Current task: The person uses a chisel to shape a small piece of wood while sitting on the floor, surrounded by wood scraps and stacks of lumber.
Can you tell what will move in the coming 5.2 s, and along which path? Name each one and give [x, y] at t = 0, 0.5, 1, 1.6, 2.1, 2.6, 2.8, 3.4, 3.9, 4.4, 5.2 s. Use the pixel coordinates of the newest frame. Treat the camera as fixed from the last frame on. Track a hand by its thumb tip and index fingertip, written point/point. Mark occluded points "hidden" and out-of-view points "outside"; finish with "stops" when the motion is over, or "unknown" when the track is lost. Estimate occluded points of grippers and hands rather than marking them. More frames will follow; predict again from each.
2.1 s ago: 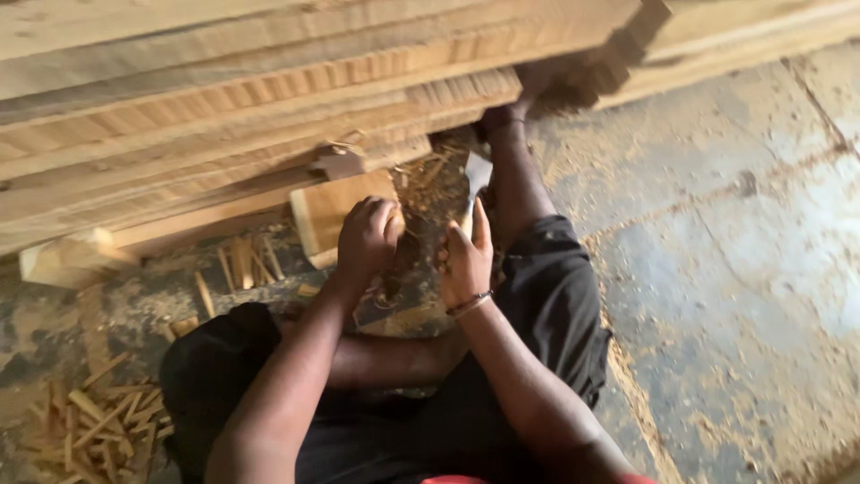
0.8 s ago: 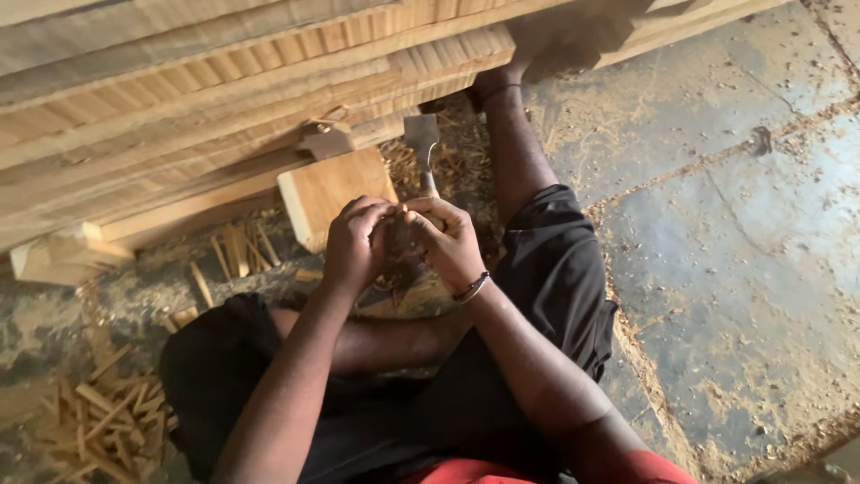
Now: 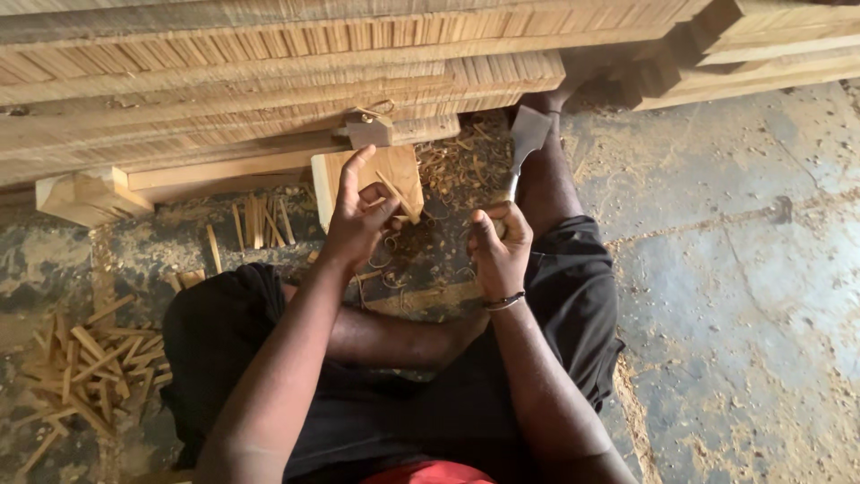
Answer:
wide chisel with wooden handle: [515, 177] [467, 189] [418, 218] [402, 241] [387, 227] [379, 190] [378, 187] [444, 202] [398, 236] [393, 231] [385, 198]
thin wooden stick: [394, 195] [358, 173] [373, 168] [370, 166] [370, 166] [368, 168] [367, 169] [364, 172] [366, 163] stops
left hand: [394, 202]/[375, 158] [354, 183]/[355, 178] [378, 195]/[377, 191] [432, 244]/[424, 248] [428, 220]/[420, 224] [418, 179]/[414, 185] [410, 172]/[406, 180] [368, 174]/[358, 164] [437, 237]/[430, 242] [430, 227]/[422, 232] [419, 185]/[412, 195]
right hand: [475, 213]/[480, 223] [433, 224]/[441, 230] [409, 253]/[422, 213] [400, 283]/[402, 265] [392, 265]/[391, 262] [382, 234]/[384, 231] [372, 224]/[374, 215] [427, 235]/[452, 195] [401, 276]/[403, 260] [395, 271]/[395, 261] [382, 235]/[381, 225]

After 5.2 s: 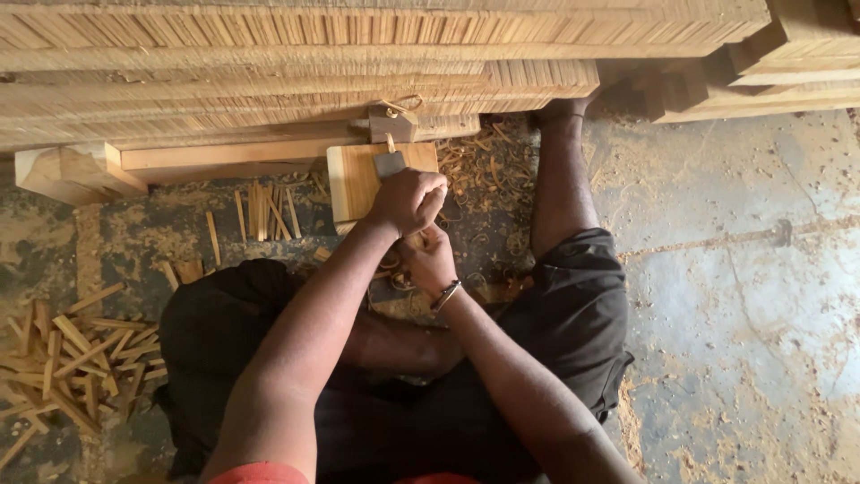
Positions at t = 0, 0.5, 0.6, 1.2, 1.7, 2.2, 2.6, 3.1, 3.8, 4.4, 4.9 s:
wide chisel with wooden handle: [404, 200] [415, 193] [439, 191] [505, 198] [397, 223] [478, 213] [435, 228] [407, 236] [404, 203] [399, 185] [472, 191]
thin wooden stick: [392, 152] [392, 152] [392, 152] [452, 213] [455, 222] [384, 166] [387, 169] [389, 159] [389, 159] [396, 165] [402, 170]
left hand: [443, 190]/[434, 199] [383, 155]/[392, 166] [365, 156]/[370, 162] [446, 208]/[446, 205] [446, 222]/[437, 211] [387, 172]/[381, 173] [387, 150]/[378, 160] [453, 236]/[439, 240] [449, 193]/[442, 199] [432, 157]/[427, 170] [404, 173]/[394, 176]
right hand: [398, 238]/[397, 227] [413, 222]/[420, 184] [437, 222]/[446, 183] [492, 221]/[510, 190] [404, 247]/[401, 226] [471, 232]/[481, 204] [427, 258]/[441, 220] [405, 282]/[404, 268] [406, 246]/[405, 236] [398, 223]/[398, 200] [459, 228]/[482, 187]

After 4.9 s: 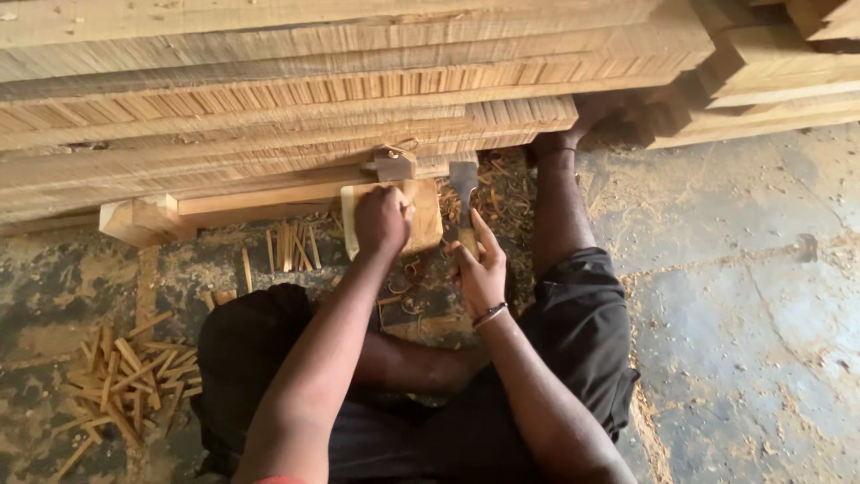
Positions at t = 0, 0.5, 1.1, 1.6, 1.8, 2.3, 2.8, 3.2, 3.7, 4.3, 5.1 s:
wide chisel with wooden handle: [465, 215] [395, 264] [460, 232] [440, 235] [438, 237] [428, 249] [384, 207] [488, 209] [443, 225] [435, 234] [430, 269]
thin wooden stick: [407, 203] [404, 228] hidden hidden hidden hidden hidden hidden hidden hidden hidden
thin wooden stick: hidden hidden hidden hidden hidden hidden hidden [283, 229] [387, 186] [391, 208] [391, 200]
left hand: [408, 205]/[399, 208] [404, 226]/[405, 221] [277, 248]/[267, 240] [278, 239]/[257, 232] [272, 239]/[249, 231] [158, 305]/[153, 300] [150, 277]/[152, 275] [265, 209]/[266, 197] [401, 194]/[387, 181] [397, 233]/[389, 222] [400, 226]/[394, 210]
right hand: [454, 248]/[474, 211] [402, 290]/[397, 256] [453, 254]/[461, 230] [437, 259]/[446, 234] [436, 262]/[443, 235] [430, 271]/[434, 243] [397, 236]/[394, 206] [479, 225]/[486, 204] [446, 254]/[450, 225] [435, 257]/[441, 234] [422, 299]/[437, 261]

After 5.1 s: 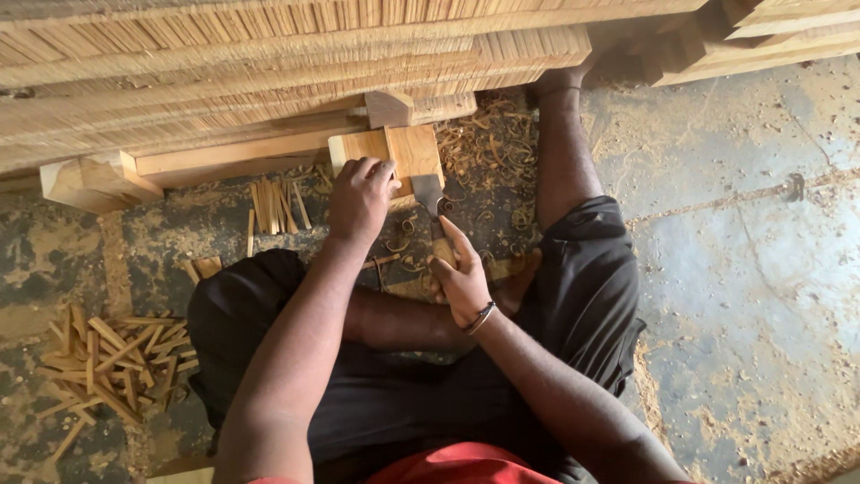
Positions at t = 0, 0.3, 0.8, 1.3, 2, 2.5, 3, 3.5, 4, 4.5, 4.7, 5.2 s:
wide chisel with wooden handle: [435, 227] [418, 230] [409, 222] [406, 183] [470, 181] [469, 189] [476, 185] [445, 195] [434, 203] [426, 229] [416, 223] [406, 192]
thin wooden stick: [390, 152] [387, 144] [387, 144] [387, 144] [387, 144] [398, 151] [437, 170] [383, 146] stops
left hand: [399, 180]/[391, 163] [454, 229]/[448, 230] [453, 212]/[446, 220] [446, 172]/[440, 175] [392, 179]/[401, 169] [407, 181]/[399, 179] [416, 175]/[412, 169] [397, 175]/[394, 171] [402, 179]/[391, 168] [459, 217]/[451, 219] [463, 220]/[455, 225] [453, 178]/[438, 194]
right hand: [428, 260]/[441, 217] [420, 274]/[424, 255] [412, 263]/[409, 251] [402, 218]/[400, 206] [445, 222]/[477, 176] [450, 219]/[477, 181] [459, 213]/[485, 180] [433, 226]/[453, 187] [426, 233]/[439, 196] [424, 271]/[425, 242] [418, 268]/[415, 257] [406, 234]/[408, 228]

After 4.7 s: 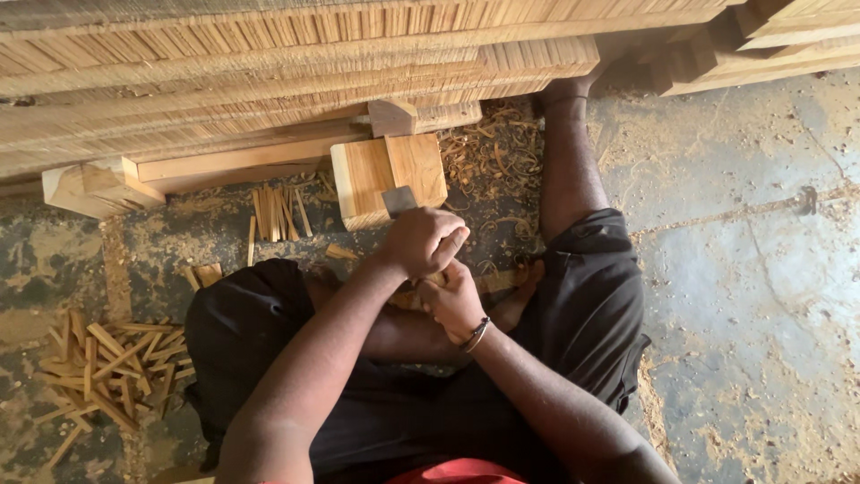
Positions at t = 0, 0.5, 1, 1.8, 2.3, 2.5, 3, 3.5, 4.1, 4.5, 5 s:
wide chisel with wooden handle: [417, 237] [407, 204] [400, 177] [480, 194] [445, 206] [441, 208] [434, 222] [436, 233] [416, 237] [415, 233] [411, 199]
thin wooden stick: [391, 161] [391, 161] [404, 169] [425, 183] [390, 168] [393, 170] [389, 165] [395, 159] stops
left hand: [464, 235]/[456, 239] [455, 191]/[440, 206] [441, 152]/[434, 164] [407, 187]/[404, 186] [397, 196]/[396, 189] [383, 200]/[390, 191] [395, 189]/[394, 181] [407, 188]/[400, 173] [460, 238]/[455, 239] [459, 235]/[453, 238] [453, 193]/[443, 205]
right hand: [418, 282]/[415, 271] [407, 246]/[409, 241] [395, 212]/[394, 202] [461, 224]/[489, 186] [434, 237]/[452, 198] [434, 240]/[449, 201] [425, 255]/[440, 212] [430, 270]/[444, 224] [416, 283]/[415, 273] [415, 279]/[416, 269] [414, 242]/[413, 231]

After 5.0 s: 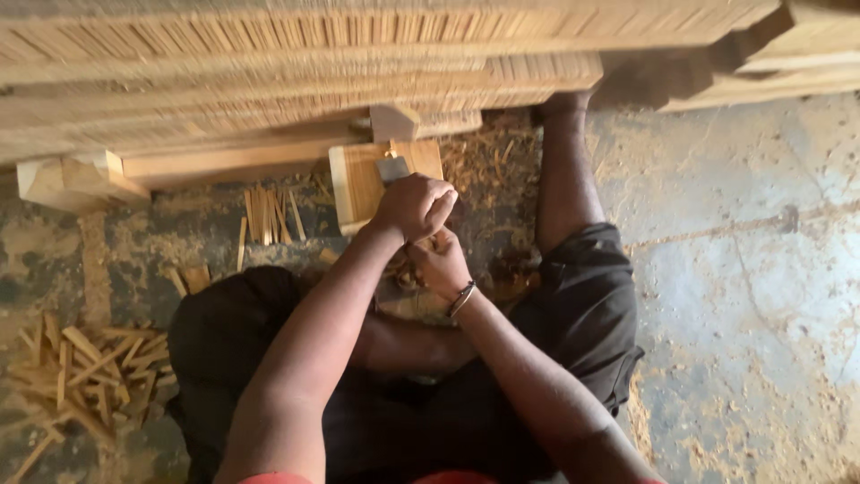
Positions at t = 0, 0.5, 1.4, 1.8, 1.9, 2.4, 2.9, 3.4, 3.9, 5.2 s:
wide chisel with wooden handle: [410, 204] [407, 187] [459, 211] [447, 216] [445, 218] [440, 222] [434, 235] [406, 250] [406, 246] [411, 186]
thin wooden stick: [394, 155] [394, 159] [393, 166] [393, 164] [393, 168] [391, 163] [390, 168] stops
left hand: [454, 202]/[442, 212] [433, 160]/[430, 173] [394, 192]/[397, 190] [412, 193]/[396, 175] [411, 188]/[397, 171] [394, 188]/[393, 174] [409, 200]/[401, 183] [450, 256]/[436, 258] [450, 251]/[437, 253] [360, 145]/[384, 149]
right hand: [411, 248]/[410, 238] [408, 213]/[405, 195] [446, 242]/[459, 206] [437, 248]/[448, 212] [437, 247]/[448, 213] [433, 252]/[443, 218] [426, 270]/[439, 227] [407, 295]/[408, 286] [406, 291]/[406, 285] [409, 223]/[417, 181]

